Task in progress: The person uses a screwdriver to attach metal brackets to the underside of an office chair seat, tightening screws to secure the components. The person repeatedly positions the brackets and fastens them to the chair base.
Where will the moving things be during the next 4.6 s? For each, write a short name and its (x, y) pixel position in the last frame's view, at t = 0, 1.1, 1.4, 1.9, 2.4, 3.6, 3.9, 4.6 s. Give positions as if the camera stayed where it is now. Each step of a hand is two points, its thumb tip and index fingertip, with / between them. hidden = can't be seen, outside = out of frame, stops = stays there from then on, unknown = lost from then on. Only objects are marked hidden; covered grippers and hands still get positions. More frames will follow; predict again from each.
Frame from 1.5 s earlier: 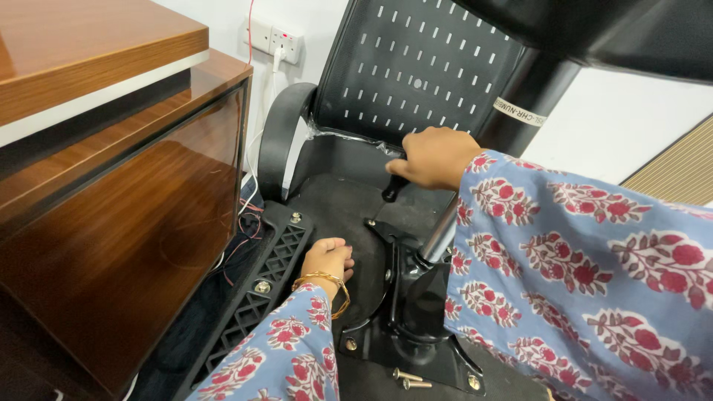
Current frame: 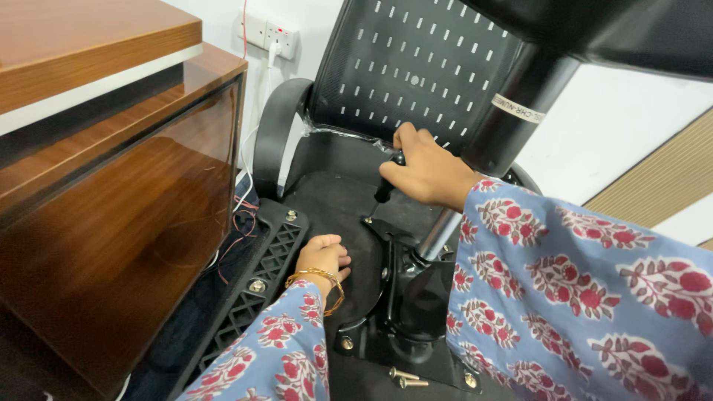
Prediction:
black-handled screwdriver: (387, 186) (399, 220) (449, 220) (516, 273) (534, 293) (528, 341) (534, 350) (535, 343)
left hand: (341, 246)/(341, 237) (335, 215)/(337, 211) (387, 225)/(383, 221) (420, 215)/(411, 219) (402, 244)/(395, 245) (542, 388)/(514, 378) (543, 330)/(535, 326) (488, 332)/(490, 328)
right hand: (383, 166)/(398, 142) (426, 208)/(428, 200) (501, 217)/(488, 215) (581, 292)/(552, 280) (583, 331)/(555, 343) (556, 346)/(528, 359) (566, 352)/(537, 360) (583, 356)/(561, 373)

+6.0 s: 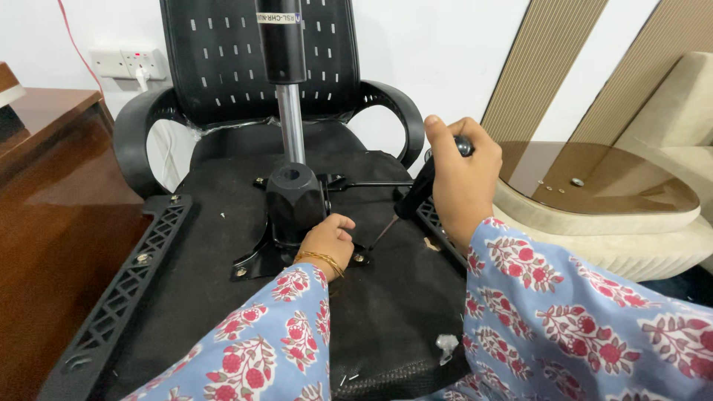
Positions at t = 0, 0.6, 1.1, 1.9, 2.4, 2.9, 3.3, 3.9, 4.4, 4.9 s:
black-handled screwdriver: (418, 192) (397, 187) (390, 186) (359, 162) (355, 159) (355, 176) (355, 174) (353, 163) (351, 163) (357, 174)
left hand: (345, 243)/(351, 229) (349, 241)/(352, 232) (347, 244)/(352, 234) (387, 177)/(369, 164) (376, 180)/(353, 155) (370, 150)/(345, 141) (368, 146)/(345, 141) (374, 174)/(348, 165) (363, 179)/(343, 159) (372, 192)/(345, 186)
right hand: (433, 121)/(438, 150) (402, 116)/(411, 145) (387, 116)/(402, 146) (342, 141)/(352, 109) (345, 121)/(332, 93) (350, 118)/(343, 111) (356, 119)/(344, 103) (334, 134)/(361, 118) (347, 143)/(356, 112) (334, 150)/(360, 126)

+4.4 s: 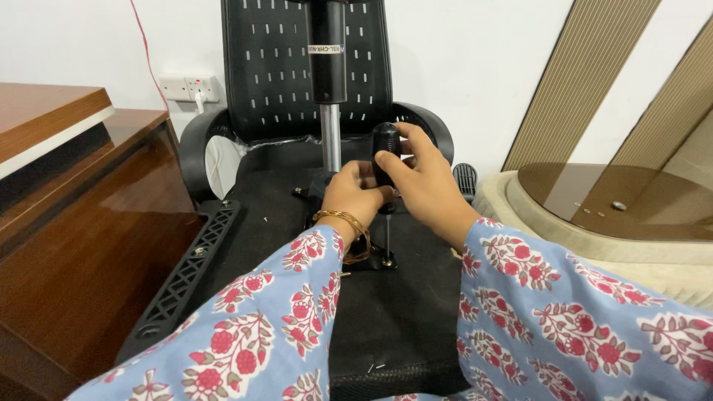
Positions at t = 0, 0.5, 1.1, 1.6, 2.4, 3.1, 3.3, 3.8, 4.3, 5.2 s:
black-handled screwdriver: (385, 178) (390, 188) (393, 190) (390, 188) (388, 182) (388, 184) (399, 183) (396, 184) (401, 181) (421, 187)
left hand: (395, 194)/(378, 175) (403, 205)/(378, 199) (403, 208)/(380, 194) (397, 208)/(382, 191) (399, 207)/(380, 184) (400, 210)/(384, 188) (405, 212)/(396, 199) (400, 209)/(388, 196) (403, 207)/(398, 202) (358, 238)/(363, 232)
right hand: (383, 159)/(392, 132) (371, 165)/(395, 144) (375, 172)/(397, 164) (380, 178)/(390, 157) (370, 185)/(393, 165) (373, 194)/(396, 183) (388, 191)/(392, 171) (383, 193)/(403, 177) (391, 188)/(397, 179) (402, 189)/(427, 184)

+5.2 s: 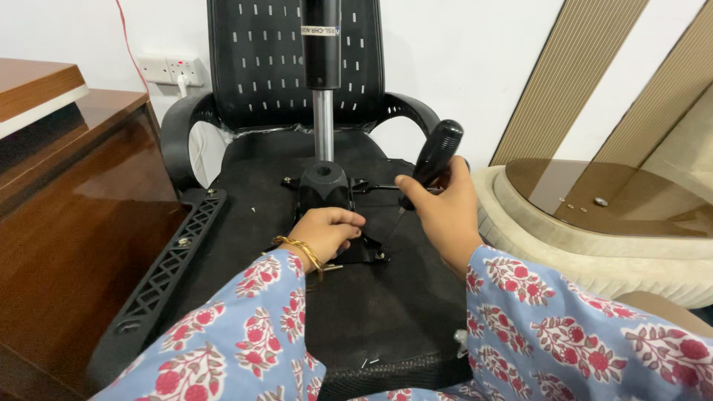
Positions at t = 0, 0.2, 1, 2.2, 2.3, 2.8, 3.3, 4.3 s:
black-handled screwdriver: (421, 178) (441, 185) (403, 225) (403, 229) (404, 230) stops
brass-colored bolt: (330, 265) (330, 265) (330, 265) (330, 269) (330, 268) (330, 270) (329, 271) (303, 242)
left hand: (354, 229)/(360, 224) (326, 236)/(332, 231) (310, 267)/(312, 252) (319, 273)/(320, 266) (319, 275)/(320, 265) (324, 279)/(320, 266) (319, 274)/(320, 266) (300, 228)/(301, 237)
right hand: (401, 180)/(427, 175) (427, 168)/(447, 170) (398, 207)/(403, 223) (401, 214)/(410, 227) (402, 214)/(411, 226) (401, 214)/(413, 228) (401, 214)/(413, 228) (407, 212)/(409, 228)

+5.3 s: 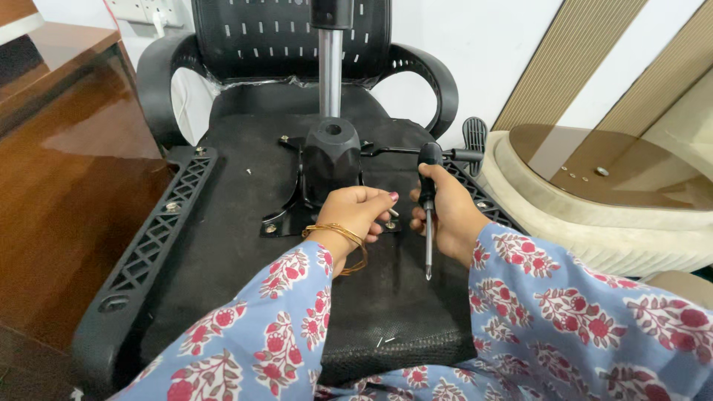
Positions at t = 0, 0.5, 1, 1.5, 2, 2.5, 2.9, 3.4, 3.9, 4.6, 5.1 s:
black-handled screwdriver: (428, 192) (403, 198) (401, 198) (402, 202) (364, 179) (253, 157) (216, 142) (192, 151) (202, 150) (239, 187) (236, 190)
brass-colored bolt: (391, 211) (317, 207) (239, 203) (219, 206) (197, 208) (175, 210) (165, 240) (176, 240) (174, 242) (166, 243) (163, 243)
left hand: (396, 195)/(395, 204) (258, 202)/(254, 194) (229, 189)/(234, 199) (300, 192)/(295, 199) (202, 197)/(196, 203) (167, 212)/(164, 208) (161, 223)/(158, 221) (183, 242)/(173, 235) (184, 245)/(176, 238) (177, 245)/(176, 241) (177, 244)/(170, 237)
right hand: (424, 167)/(422, 187) (405, 172)/(399, 188) (400, 176)/(398, 190) (401, 180)/(400, 192) (352, 166)/(350, 176) (230, 156)/(254, 149) (193, 129)/(213, 118) (171, 142)/(191, 124) (184, 145)/(205, 125) (245, 154)/(250, 156) (255, 204)/(253, 145)

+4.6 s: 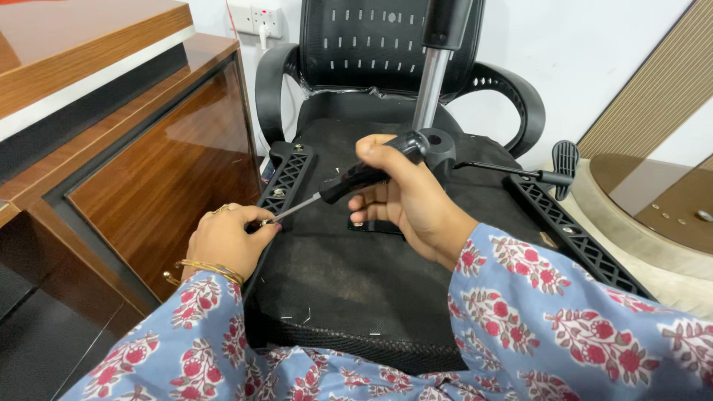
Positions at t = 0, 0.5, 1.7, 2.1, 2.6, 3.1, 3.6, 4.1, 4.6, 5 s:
black-handled screwdriver: (351, 182) (354, 183) (360, 167) (351, 180) (354, 184) (358, 191) (353, 192) stops
right hand: (364, 153)/(362, 155) (368, 197)/(374, 145) (375, 154)/(395, 118) (363, 174)/(382, 139) (363, 190)/(382, 143) (388, 213)/(404, 167) (381, 195)/(402, 158) (384, 192)/(396, 164) (381, 203)/(391, 167) (380, 206)/(381, 161)

